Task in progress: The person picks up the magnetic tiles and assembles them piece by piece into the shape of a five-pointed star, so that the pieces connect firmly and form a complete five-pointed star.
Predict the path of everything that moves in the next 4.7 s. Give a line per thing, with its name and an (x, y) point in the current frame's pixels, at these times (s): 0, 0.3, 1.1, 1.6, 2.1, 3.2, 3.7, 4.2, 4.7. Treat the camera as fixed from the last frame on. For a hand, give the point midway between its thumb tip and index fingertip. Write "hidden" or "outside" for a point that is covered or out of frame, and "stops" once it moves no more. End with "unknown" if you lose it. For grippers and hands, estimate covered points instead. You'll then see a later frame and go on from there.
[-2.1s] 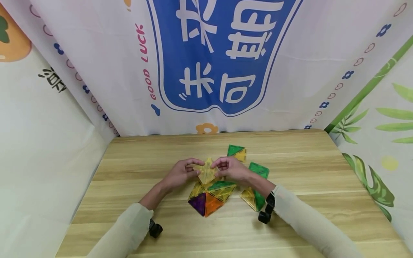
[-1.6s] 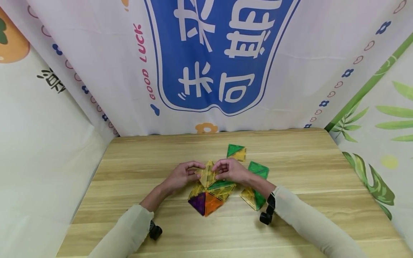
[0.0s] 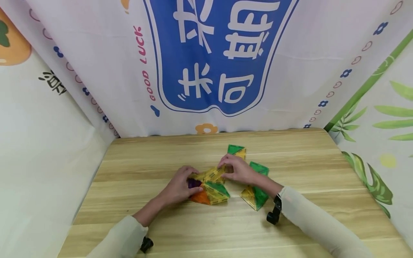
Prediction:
multicolored magnetic tile star assembly: (208, 188) (207, 185) (198, 184) stops
yellow and green magnetic tile unit: (254, 198) (254, 198) (254, 198) (254, 196) (254, 196) (253, 197) (237, 178) (211, 162) (201, 161)
left hand: (196, 182) (195, 176) (232, 181) (242, 188) (244, 190) (241, 191) (225, 173) (200, 155) (190, 154)
right hand: (213, 172) (217, 173) (245, 183) (254, 193) (252, 198) (252, 198) (237, 178) (211, 161) (200, 160)

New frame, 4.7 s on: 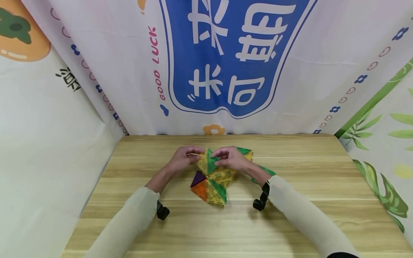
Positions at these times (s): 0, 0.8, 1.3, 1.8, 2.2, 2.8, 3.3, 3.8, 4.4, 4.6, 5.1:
multicolored magnetic tile star assembly: (210, 186) (210, 186) (214, 188) (219, 190) (219, 191) stops
yellow magnetic tile unit: (223, 177) (223, 177) (223, 177) (231, 187) (228, 199) (228, 202) stops
yellow and green magnetic tile unit: (208, 162) (208, 167) (209, 167) (219, 170) (229, 180) (234, 184) stops
green and yellow magnetic tile unit: (245, 153) (245, 153) (245, 153) (245, 153) (245, 153) (245, 153) (242, 155) (234, 156) (233, 158) (231, 159) (226, 160)
left hand: (197, 154) (199, 164) (202, 175) (209, 179) (211, 182) (215, 169) (219, 154) (222, 155) (222, 156) (220, 157) (214, 157)
right hand: (207, 161) (208, 163) (205, 162) (216, 167) (230, 176) (241, 162) (238, 156) (232, 156) (229, 158) (228, 158) (223, 158)

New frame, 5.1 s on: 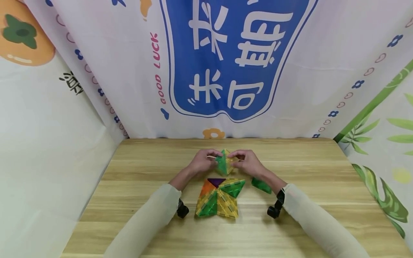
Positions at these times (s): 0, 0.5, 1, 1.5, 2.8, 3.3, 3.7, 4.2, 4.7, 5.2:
multicolored magnetic tile star assembly: (218, 197) (218, 197) (218, 197) (218, 197) (213, 188) (213, 187) (206, 183) stops
yellow magnetic tile unit: (227, 206) (227, 206) (227, 206) (227, 206) (204, 198) stops
yellow and green magnetic tile unit: (233, 188) (233, 188) (233, 188) (233, 188) (224, 194) (223, 193) (223, 198) stops
green and yellow magnetic tile unit: (225, 163) (217, 168) (217, 171) (218, 174) (225, 175) stops
green magnetic tile unit: (261, 186) (261, 186) (261, 186) (261, 186) (261, 186) (261, 182) (261, 179) (261, 177) (256, 180) (255, 180)
left hand: (214, 160) (206, 165) (205, 168) (206, 175) (194, 179) (206, 173) (229, 174) (246, 177) (248, 180) (250, 182)
right hand: (223, 161) (217, 167) (216, 170) (215, 171) (222, 174) (230, 173) (252, 174) (261, 181) (258, 183) (261, 183)

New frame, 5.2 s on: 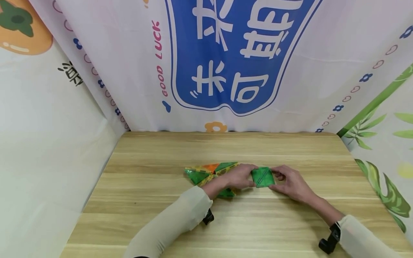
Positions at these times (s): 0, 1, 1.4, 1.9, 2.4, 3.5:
green magnetic tile unit: (263, 177) (262, 178) (262, 179) (261, 181) (257, 174) (212, 157)
left hand: (252, 177) (256, 176) (255, 174) (252, 176) (246, 170) (201, 155)
right hand: (264, 178) (261, 181) (260, 181) (260, 183) (257, 172) (212, 153)

